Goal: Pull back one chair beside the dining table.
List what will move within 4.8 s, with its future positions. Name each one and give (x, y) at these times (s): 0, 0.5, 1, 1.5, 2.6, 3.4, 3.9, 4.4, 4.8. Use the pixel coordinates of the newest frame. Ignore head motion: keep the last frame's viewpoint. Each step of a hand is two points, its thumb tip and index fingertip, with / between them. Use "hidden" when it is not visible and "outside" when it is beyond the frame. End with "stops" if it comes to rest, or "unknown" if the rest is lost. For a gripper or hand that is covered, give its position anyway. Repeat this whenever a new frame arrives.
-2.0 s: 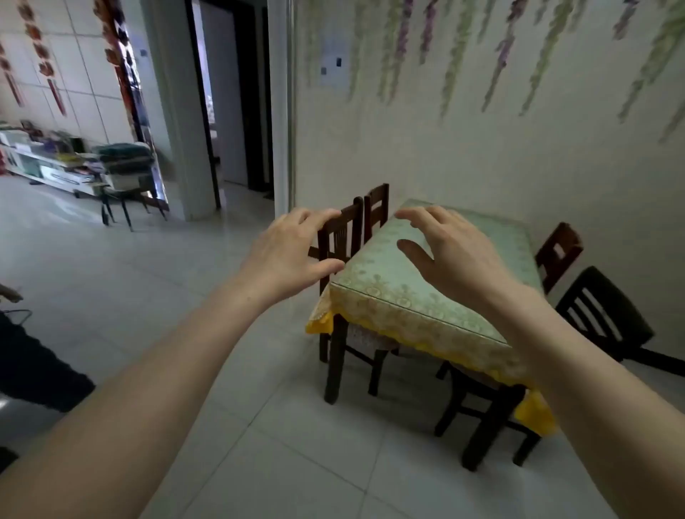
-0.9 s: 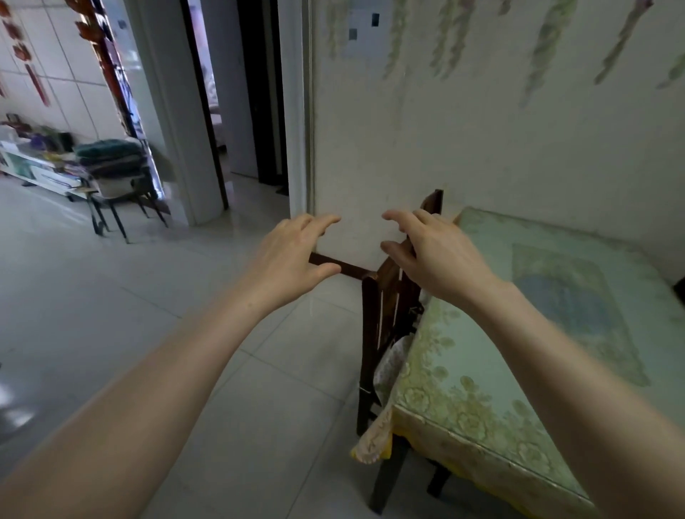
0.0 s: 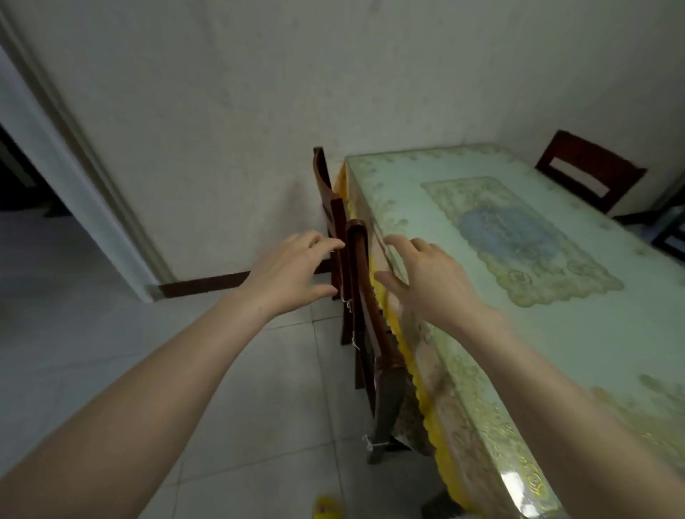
dark wooden chair with vertical slats: (382, 364) (382, 364) (382, 364) (373, 354) (360, 355) (314, 367) (277, 376) (234, 384) (199, 397)
left hand: (339, 287)/(344, 239) (348, 256)/(372, 217) (349, 288)/(387, 263) (359, 291)/(371, 286) (343, 293)/(355, 288) (285, 305)/(299, 302) (235, 315)/(247, 310) (181, 323)/(193, 315) (135, 337)/(149, 331)
right hand: (376, 270)/(387, 237) (383, 239)/(407, 214) (368, 294)/(407, 284) (374, 336)/(381, 329) (357, 342)/(364, 335) (290, 353)/(300, 347) (232, 368)/(239, 363) (169, 375)/(177, 371) (119, 395)/(128, 390)

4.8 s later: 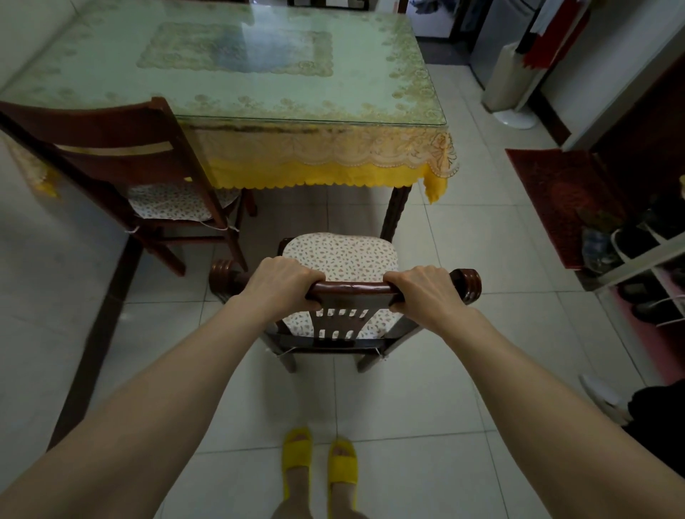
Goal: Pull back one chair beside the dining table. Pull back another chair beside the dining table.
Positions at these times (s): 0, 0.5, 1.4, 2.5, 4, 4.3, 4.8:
dark wooden chair with vertical slats: (341, 312) (342, 353) (353, 431) (373, 488) (323, 417) stops
left hand: (322, 300)/(317, 288) (323, 368)/(317, 354) outside/(336, 511) outside outside outside outside
right hand: (390, 295)/(388, 285) (396, 363)/(395, 349) outside/(437, 507) outside outside outside outside

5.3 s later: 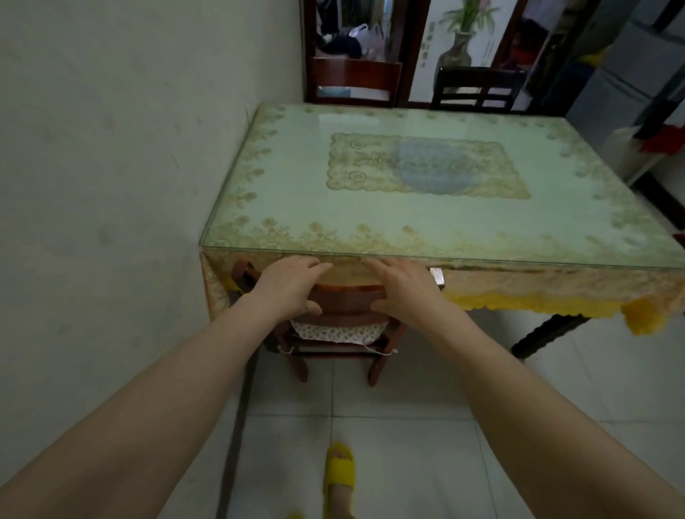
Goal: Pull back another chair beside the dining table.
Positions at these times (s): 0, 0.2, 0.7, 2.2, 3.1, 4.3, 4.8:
reddish-brown wooden chair with wide rails: (340, 319) (340, 320) (344, 322) (342, 413) outside outside outside
left hand: (323, 309)/(332, 258) (321, 305)/(324, 274) (320, 292)/(323, 288) (302, 476)/(298, 474) outside unknown
right hand: (371, 303)/(363, 256) (372, 296)/(362, 280) (373, 290)/(375, 288) (383, 476)/(390, 474) outside unknown

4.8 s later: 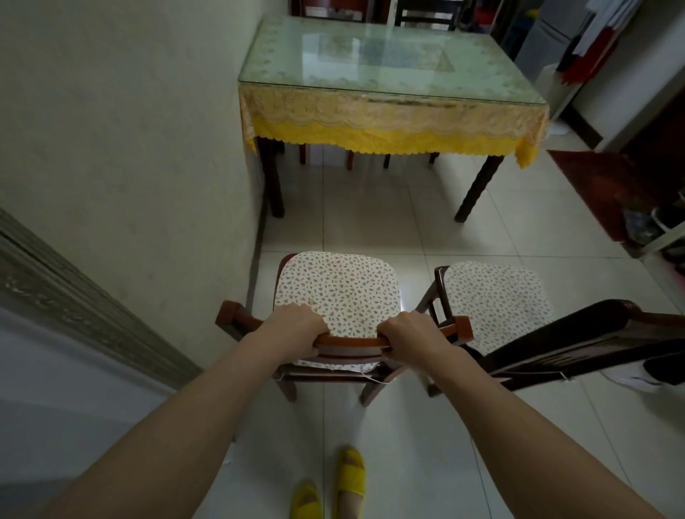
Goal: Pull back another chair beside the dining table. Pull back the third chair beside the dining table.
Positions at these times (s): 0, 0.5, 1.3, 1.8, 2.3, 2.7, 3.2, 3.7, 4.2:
reddish-brown wooden chair with wide rails: (340, 334) (339, 332) (367, 254) stops
left hand: (319, 344)/(319, 339) (322, 357)/(316, 342) (442, 259)/(438, 256) outside/(674, 261) outside outside outside outside outside
right hand: (383, 342)/(382, 340) (380, 342)/(379, 339) (483, 275)/(492, 245) outside outside outside outside outside outside

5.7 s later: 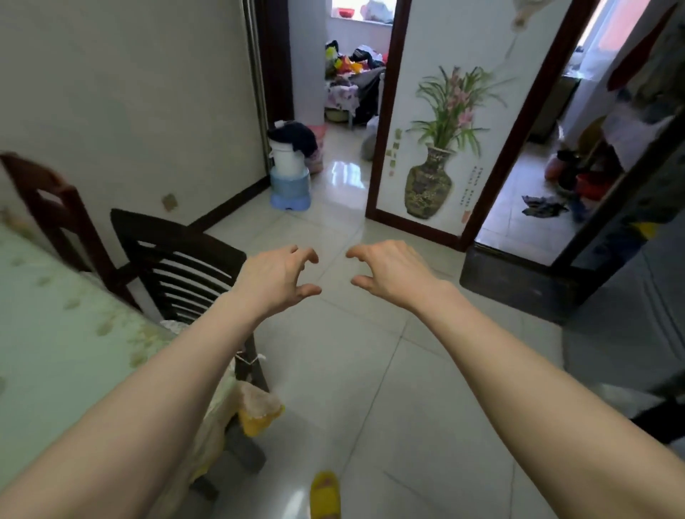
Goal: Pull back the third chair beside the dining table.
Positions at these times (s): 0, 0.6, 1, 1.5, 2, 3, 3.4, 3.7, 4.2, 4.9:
black chair with horizontal slats: (187, 294) (187, 294) (187, 294) (187, 294) (196, 281) (196, 283) (211, 269) (224, 257) (241, 237) (267, 214)
left hand: (324, 286)/(315, 256) (247, 188)/(230, 175) (180, 206)/(152, 199) (137, 213)/(105, 220) (198, 231)/(177, 255) (208, 258)/(193, 258) (226, 248)/(213, 248) (242, 238)/(228, 236) (260, 219)/(249, 219) (283, 201)/(275, 201)
right hand: (352, 276)/(349, 249) (264, 182)/(254, 170) (195, 190)/(173, 183) (144, 200)/(120, 206) (168, 220)/(157, 242) (159, 235)/(163, 245) (183, 224)/(186, 231) (202, 212)/(205, 219) (221, 197)/(224, 203) (251, 182)/(253, 187)

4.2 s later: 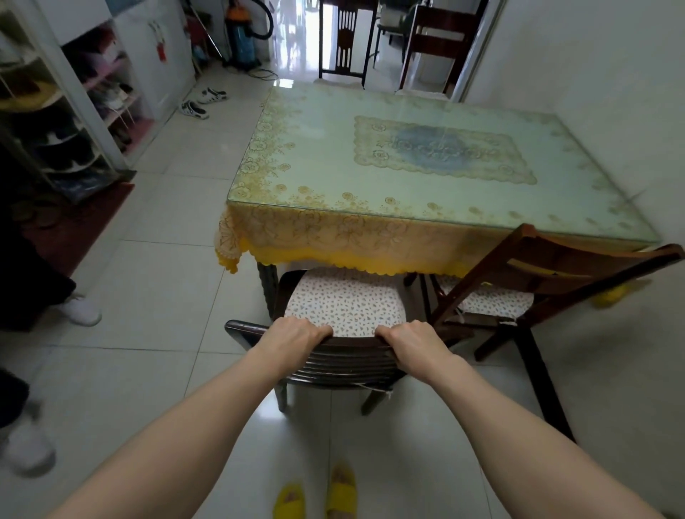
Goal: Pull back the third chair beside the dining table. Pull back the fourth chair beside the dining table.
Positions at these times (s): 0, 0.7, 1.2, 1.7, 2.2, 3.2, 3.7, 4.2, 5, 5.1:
black chair with horizontal slats: (342, 345) (340, 388) (340, 433) (342, 480) outside outside outside outside stops
left hand: (304, 335)/(323, 330) (296, 406)/(315, 400) (280, 491)/(307, 478) outside outside outside outside outside outside outside
right hand: (396, 342)/(383, 336) (393, 419)/(381, 411) (402, 513)/(387, 502) outside outside outside outside outside outside outside

